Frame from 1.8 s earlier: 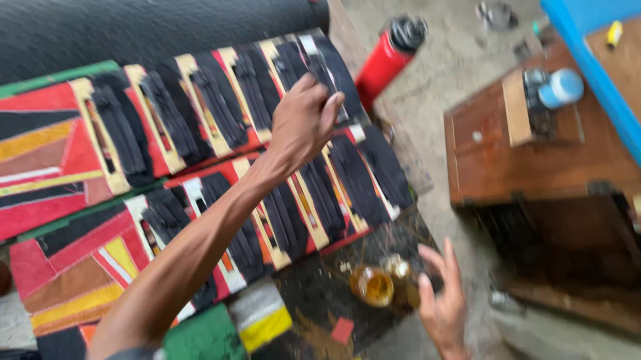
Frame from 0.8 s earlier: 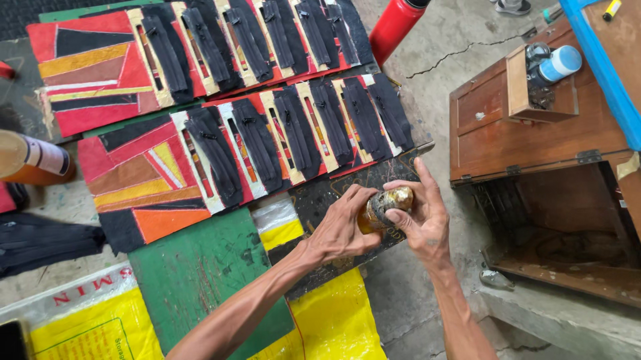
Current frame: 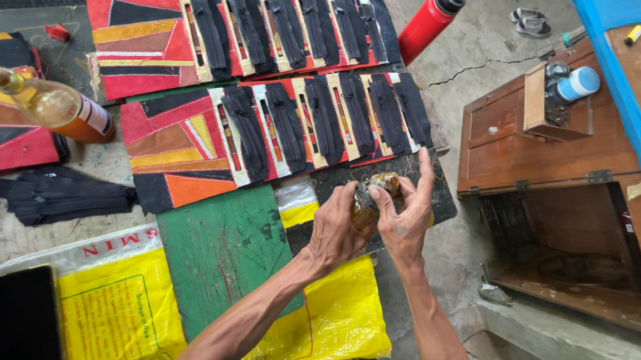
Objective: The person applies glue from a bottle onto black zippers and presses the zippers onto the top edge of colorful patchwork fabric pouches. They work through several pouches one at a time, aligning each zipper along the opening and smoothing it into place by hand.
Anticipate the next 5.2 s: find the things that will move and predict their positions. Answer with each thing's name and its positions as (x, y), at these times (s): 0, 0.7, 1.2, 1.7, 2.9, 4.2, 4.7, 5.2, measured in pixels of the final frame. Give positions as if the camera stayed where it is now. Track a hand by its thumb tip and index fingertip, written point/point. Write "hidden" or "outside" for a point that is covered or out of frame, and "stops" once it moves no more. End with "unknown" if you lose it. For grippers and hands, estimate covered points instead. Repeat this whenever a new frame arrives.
small amber glue jar: (361, 213) (357, 216) (354, 213) (357, 212) (350, 197) (353, 201) (359, 200) (362, 187)
glue-crusted conical jar lid: (380, 190) (369, 192) (370, 193) (367, 188) (359, 178) (364, 178) (365, 176) (369, 169)
left hand: (370, 220)/(356, 182) (370, 224)/(358, 173) (370, 235)/(363, 187) (381, 226)/(364, 180) (367, 213)/(353, 184) (373, 217)/(372, 211) (381, 216)/(376, 202) (376, 198)/(361, 176)
right hand: (372, 186)/(421, 151) (380, 205)/(406, 162) (374, 235)/(369, 203) (380, 208)/(389, 190) (369, 209)/(372, 190) (368, 202)/(372, 180) (389, 200)/(398, 183) (384, 217)/(380, 205)

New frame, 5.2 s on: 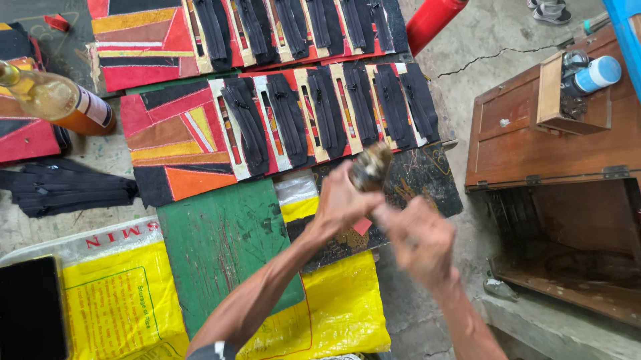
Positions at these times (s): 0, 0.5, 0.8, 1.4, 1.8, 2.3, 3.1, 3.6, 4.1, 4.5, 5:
small amber glue jar: (365, 182) (404, 179) (397, 176) (382, 182) stops
glue-crusted conical jar lid: (372, 164) (418, 173) (408, 171) (400, 177) stops
black zipper: (245, 126) (245, 126) (245, 126) (259, 122) (247, 158) (267, 238) (249, 243) (262, 214) (257, 215) (236, 222) (233, 222)
left hand: (379, 192)/(364, 170) (414, 195)/(404, 157) (410, 195)/(397, 151) (276, 120)/(272, 129) (251, 166)/(250, 151) (257, 230)/(271, 224) (261, 236)/(254, 225) (264, 205)/(254, 198) (262, 208)/(252, 203) (204, 195)/(206, 186) (211, 214)/(202, 193)
right hand: (385, 213)/(382, 200) (443, 211)/(445, 224) (418, 213)/(429, 214) (357, 211)/(367, 230) (351, 217)/(347, 213) (305, 210)/(301, 186) (284, 218)/(287, 184) (287, 199)/(286, 170) (290, 205)/(280, 181) (276, 208)/(271, 177) (280, 208)/(274, 180)

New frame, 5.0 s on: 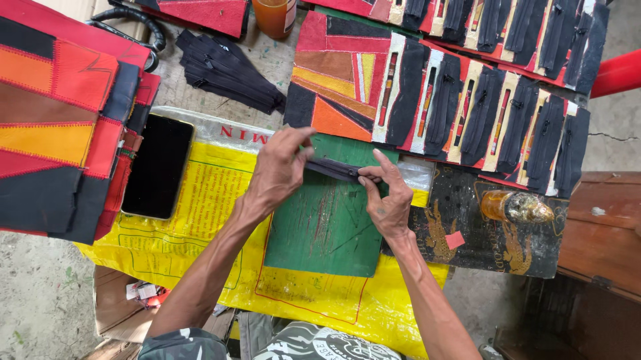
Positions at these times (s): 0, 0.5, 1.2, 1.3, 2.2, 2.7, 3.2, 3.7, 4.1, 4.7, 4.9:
black zipper: (332, 169) (329, 170) (328, 173) (327, 173) (352, 178) (355, 178) (340, 171) stops
left hand: (310, 152)/(314, 129) (321, 185)/(313, 131) (294, 162)/(291, 145) (290, 154)/(292, 140) (341, 172)/(344, 153) (362, 189)/(357, 169) (366, 188)/(380, 181) (385, 193)/(397, 189) (467, 224)/(477, 191) (472, 212)/(504, 188) (473, 213)/(506, 188)
right hand: (364, 178)/(378, 150) (363, 180)/(376, 152) (360, 182)/(372, 155) (361, 182)/(371, 156) (376, 181)/(385, 162) (369, 189)/(391, 167) (385, 204)/(414, 180) (406, 209)/(432, 197) (524, 214)/(575, 209) (507, 212)/(532, 203) (502, 219)/(530, 211)

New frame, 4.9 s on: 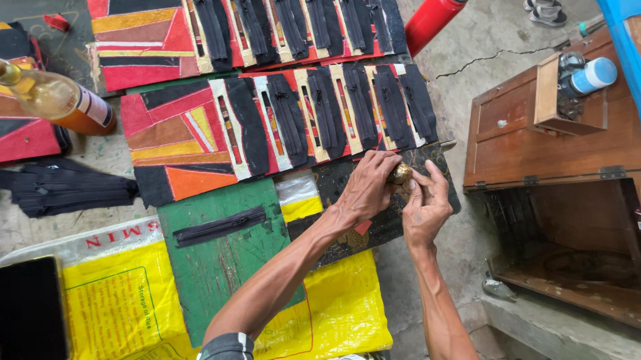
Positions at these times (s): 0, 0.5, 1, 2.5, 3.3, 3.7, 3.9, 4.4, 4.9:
patchwork pouch panel with slot: (190, 138) (190, 138) (190, 138) (191, 141) (246, 296) (257, 297) (246, 280) (232, 260) (235, 259)
left hand: (389, 189)/(399, 156) (303, 162)/(299, 174) (272, 187)/(250, 132) (268, 161)/(261, 138) (222, 279)/(230, 262) (250, 298)/(251, 284) (242, 281)/(238, 263) (235, 257)/(233, 238) (234, 256)/(230, 236)
right hand: (412, 182)/(428, 164) (465, 188)/(474, 181) (297, 164)/(306, 126) (306, 158)/(304, 123) (337, 243)/(319, 226) (323, 255)/(321, 233) (315, 234)/(316, 209) (307, 214)/(309, 181) (302, 213)/(307, 180)

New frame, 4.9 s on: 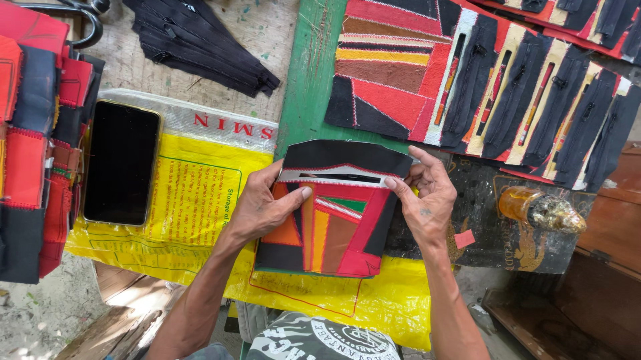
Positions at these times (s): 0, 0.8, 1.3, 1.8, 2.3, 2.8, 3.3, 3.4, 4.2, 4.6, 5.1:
left hand: (308, 190)/(311, 167) (308, 189)/(311, 166) (308, 189)/(311, 168) (309, 182)/(309, 170) (307, 181)/(308, 167) (304, 187)/(307, 174) (275, 168)/(285, 159) (276, 167)/(287, 158) (315, 180)/(316, 166) (327, 184)/(323, 174) (328, 179)/(328, 164)
right hand: (387, 179)/(411, 148) (386, 178)/(411, 148) (385, 177)/(411, 147) (382, 179)/(390, 173) (372, 182)/(377, 174) (372, 182)/(373, 171) (375, 181)/(379, 172) (374, 182)/(373, 167) (357, 182)/(369, 158) stops

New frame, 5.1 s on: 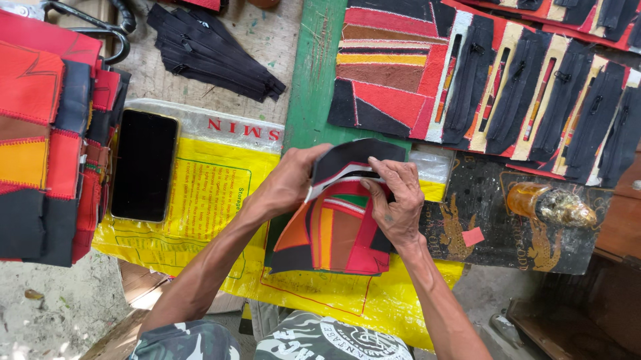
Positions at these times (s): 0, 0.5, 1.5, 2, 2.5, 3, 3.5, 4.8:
black zipper: (353, 174) (356, 173) (338, 173) (336, 172) (336, 173) (335, 173) (331, 172) (321, 171)
left hand: (336, 180)/(336, 165) (340, 171)/(346, 158) (296, 164)/(306, 157) (295, 169)/(305, 154) (289, 166)/(285, 164) (287, 164)/(297, 144) (286, 166)/(298, 140) (290, 163)/(298, 138)
right hand: (362, 181)/(372, 158) (365, 180)/(373, 158) (362, 180)/(366, 166) (365, 180)/(362, 165) (368, 183)/(365, 167) (364, 182)/(365, 165) (370, 190)/(346, 172) (346, 183)/(329, 169)

